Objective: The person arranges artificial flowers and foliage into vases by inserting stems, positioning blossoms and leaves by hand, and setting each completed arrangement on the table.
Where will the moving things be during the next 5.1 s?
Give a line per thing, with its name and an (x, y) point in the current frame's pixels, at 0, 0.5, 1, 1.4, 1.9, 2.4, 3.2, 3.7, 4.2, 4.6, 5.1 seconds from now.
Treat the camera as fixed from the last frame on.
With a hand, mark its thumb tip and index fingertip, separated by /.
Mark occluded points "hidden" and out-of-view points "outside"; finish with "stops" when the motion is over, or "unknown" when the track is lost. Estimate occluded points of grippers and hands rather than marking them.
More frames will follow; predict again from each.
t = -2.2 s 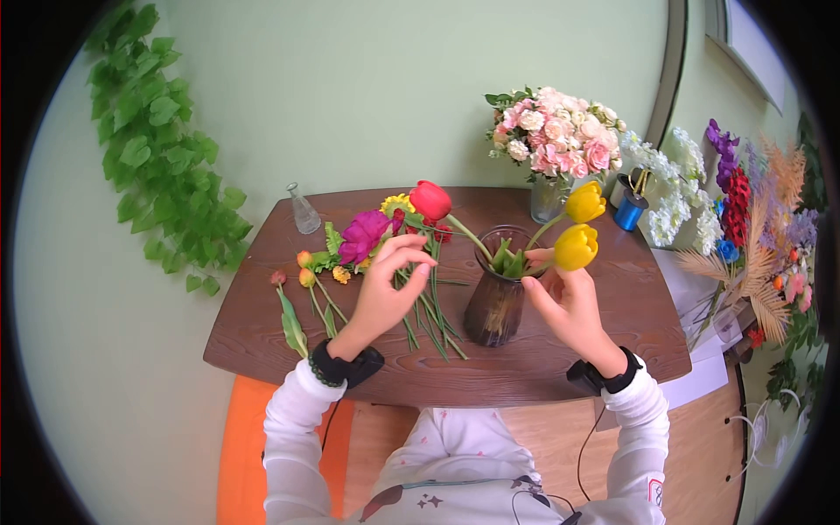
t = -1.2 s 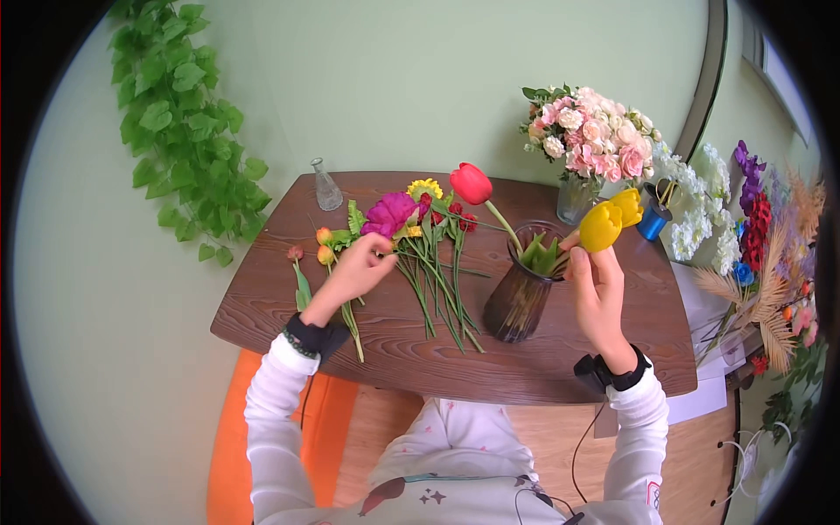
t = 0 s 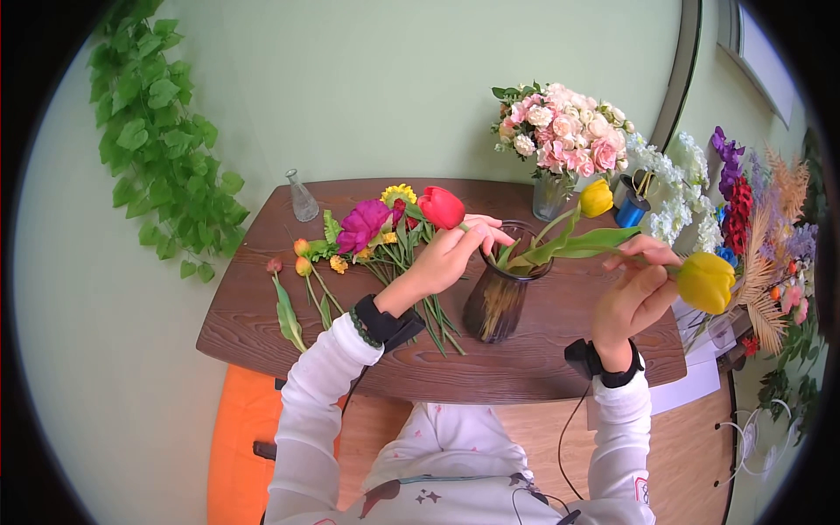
red tulip: (442, 207) (456, 223) (446, 214) (444, 219) (502, 257) stops
yellow tulip: (702, 281) (693, 294) (615, 250) (567, 295) (571, 292) (606, 235) stops
orange tulip with leaves: (303, 266) (303, 266) (303, 266) (303, 266) (303, 266) (303, 266) (303, 266) (303, 266) (218, 199) (267, 107) (381, 104)
left hand: (480, 224)/(487, 252) (498, 250)/(507, 265) (497, 249)/(504, 268) (497, 253)/(503, 267) (491, 264)/(497, 232) (509, 295)/(488, 218) (415, 277)/(410, 242) (309, 279)/(310, 284) (251, 218)/(262, 212) (326, 131)/(337, 120) (429, 144)/(436, 139)
right hand: (664, 269)/(653, 248) (653, 279)/(641, 258) (578, 253)/(565, 250) (540, 286)/(534, 280) (528, 294)/(546, 266) (507, 297)/(561, 251) (501, 285)/(560, 240) (499, 287)/(554, 241) (522, 273)/(550, 240) (558, 255)/(551, 249) (558, 254)/(551, 252)

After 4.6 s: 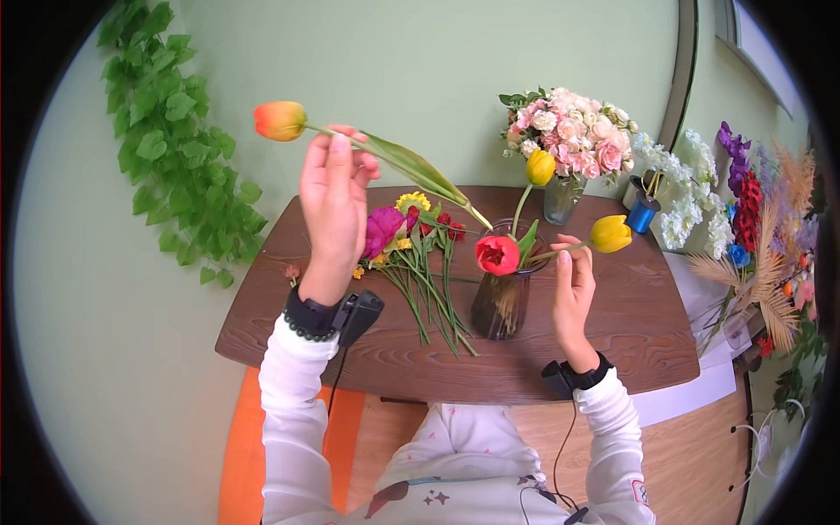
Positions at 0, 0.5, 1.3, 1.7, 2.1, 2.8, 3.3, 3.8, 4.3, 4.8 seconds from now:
orange tulip with leaves: (282, 121) (388, 115) (448, 147) (449, 169) (449, 188) stops
orange tulip with bare stem: (320, 254) (320, 254) (320, 254) (320, 254) (320, 254) (320, 254) (320, 254) (312, 231) (497, 307) (600, 346)
left hand: (337, 141)/(347, 132) (433, 151)/(440, 147) (479, 186)/(481, 186) (481, 206)/(483, 207) (481, 222)/(483, 223) (470, 233)/(471, 226) (346, 282)/(335, 291) (338, 273)/(336, 286) (443, 338)/(440, 333) (508, 360)/(513, 351)
right hand: (564, 254)/(557, 249) (563, 253)/(557, 252) (564, 251)/(553, 250) (563, 251)/(553, 250) (563, 250)/(553, 250) (556, 256)/(558, 246) (571, 291)/(570, 278) (571, 305)/(566, 303) (495, 370)/(489, 341) (556, 356)/(560, 343)

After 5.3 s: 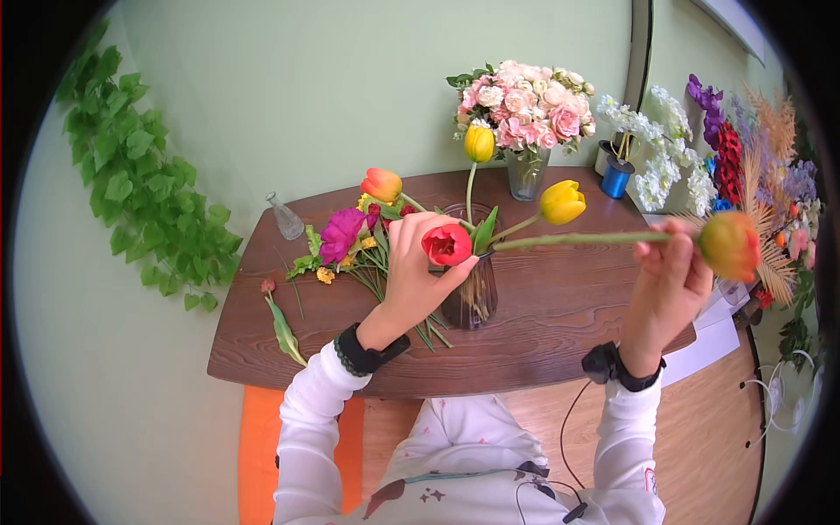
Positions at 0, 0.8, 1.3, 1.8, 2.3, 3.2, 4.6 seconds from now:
red tulip: (446, 244) (418, 248) (410, 248) (419, 244) (412, 244) (402, 245) (385, 230)
yellow tulip: (562, 202) (562, 202) (562, 202) (562, 202) (526, 205) (537, 195) hidden
orange tulip with bare stem: (727, 245) (479, 155) (463, 182) (475, 208) (474, 202) (469, 203) (463, 200)
left hand: (465, 251)/(453, 234) (453, 255)/(456, 249) (452, 256)/(450, 245) (471, 243)/(465, 233) (468, 238)/(465, 231) (467, 239)/(460, 238) (439, 238)/(440, 230)
right hand: (680, 236)/(668, 222) (475, 193)/(481, 185) (463, 211)/(468, 203) (487, 239)/(483, 222) (499, 229)/(504, 228) (514, 216)/(504, 219) unknown

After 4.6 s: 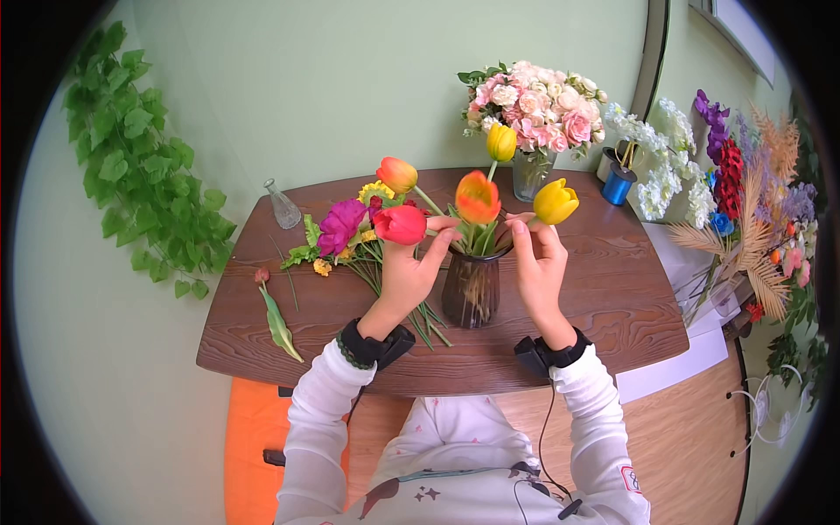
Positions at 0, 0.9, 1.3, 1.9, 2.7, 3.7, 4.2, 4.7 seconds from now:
red tulip: (402, 224) (422, 240) (409, 239) (405, 236) (404, 236) (421, 234) stops
orange tulip with bare stem: (478, 198) (504, 213) (498, 194) (524, 198) (542, 177) (502, 258) stops
left hand: (451, 236)/(452, 228) (465, 245)/(469, 238) (461, 244)/(481, 237) (457, 244)/(479, 236) (460, 246)/(467, 253) (465, 248)/(468, 242) (380, 270)/(375, 247) (271, 311)/(261, 314)

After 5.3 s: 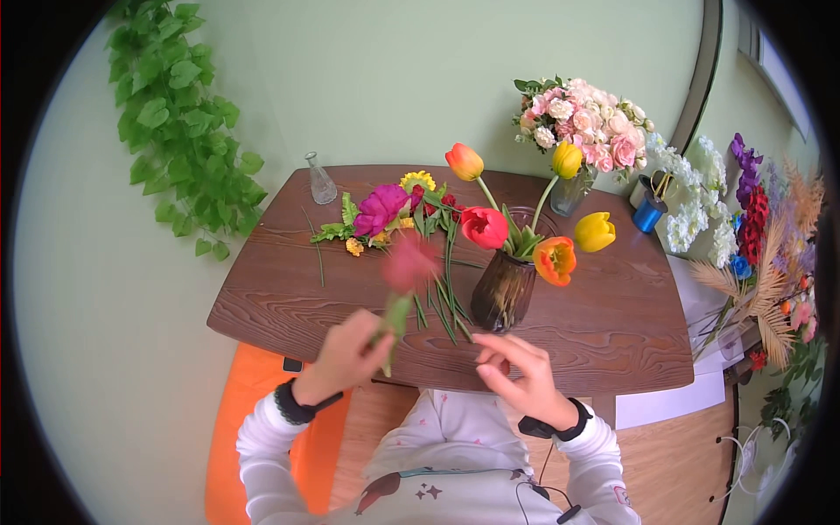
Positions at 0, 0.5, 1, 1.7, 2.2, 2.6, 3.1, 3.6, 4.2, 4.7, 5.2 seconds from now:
dark glass vase: (503, 290) (503, 290) (513, 297) (506, 303) stops
mauve tulip with leaves: (409, 264) (666, 364) (736, 338) (746, 254) (702, 150) (699, 140) (653, 118) (607, 108) (591, 124) (596, 134) (593, 136)
left hand: (389, 338)/(386, 329) (513, 339)/(497, 298) (530, 271)/(511, 247) (504, 288)/(503, 223) (483, 250)/(488, 232) (506, 252)/(517, 244) (521, 262)/(518, 251) (519, 239)/(515, 245) (515, 224)/(530, 223) (515, 225)/(528, 223) (484, 244)/(492, 221)
right hand: (483, 366)/(481, 341) (587, 365)/(582, 359) (693, 333)/(675, 329) (713, 250)/(694, 244) (663, 161)/(638, 165) (663, 151)/(640, 157) (624, 148)/(604, 167) (587, 160)/(575, 185) (572, 185)/(564, 207) (572, 195)/(560, 214) (608, 206)/(581, 212)

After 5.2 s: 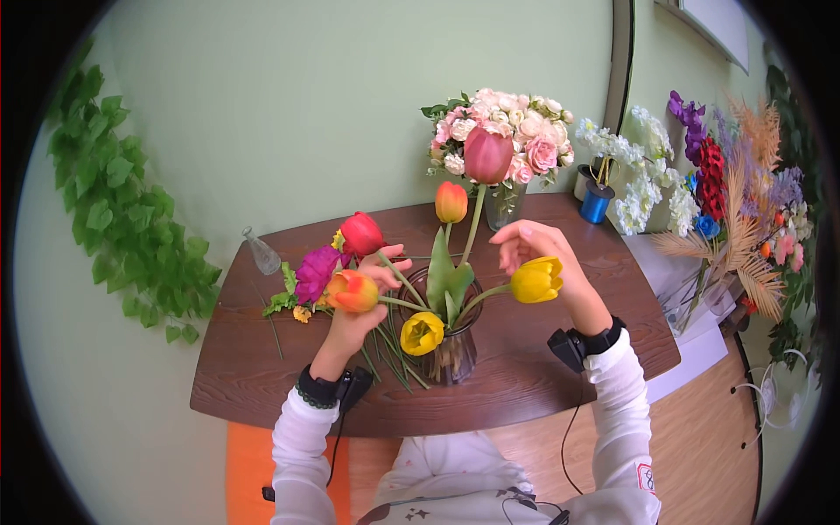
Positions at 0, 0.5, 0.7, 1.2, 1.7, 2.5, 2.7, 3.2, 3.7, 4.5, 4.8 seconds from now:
red tulip: (362, 235) (362, 235) (362, 235) (362, 235) (362, 235) (362, 235) (362, 235) (362, 235) (362, 235) (357, 252) (356, 250)
yellow tulip: (421, 333) (421, 333) (421, 333) (421, 333) (421, 333) (421, 333) (421, 333) (421, 333) (421, 333) (426, 311) (435, 331)
orange tulip with bare stem: (353, 291) (353, 291) (353, 291) (353, 291) (353, 291) (353, 291) (353, 291) (353, 291) (353, 291) (373, 307) (376, 307)
left hand: (394, 303)/(398, 278) (427, 243)/(450, 242) (436, 245)/(456, 247) (437, 248)/(454, 251) (439, 248)/(454, 250) (405, 264)/(410, 254) (393, 296)/(389, 281) (434, 327)/(432, 302) (433, 337)/(437, 324) (431, 332)/(427, 315) (425, 330)/(423, 319)
right hand: (520, 228)/(493, 242) (468, 267)/(457, 265) (464, 268)/(454, 270) (461, 270)/(454, 274) (460, 274)/(458, 278) (458, 271)/(452, 274) (458, 270)/(451, 273) (457, 269)/(452, 272) (457, 270)/(451, 271) (456, 275)/(452, 278) (461, 271)/(451, 266)

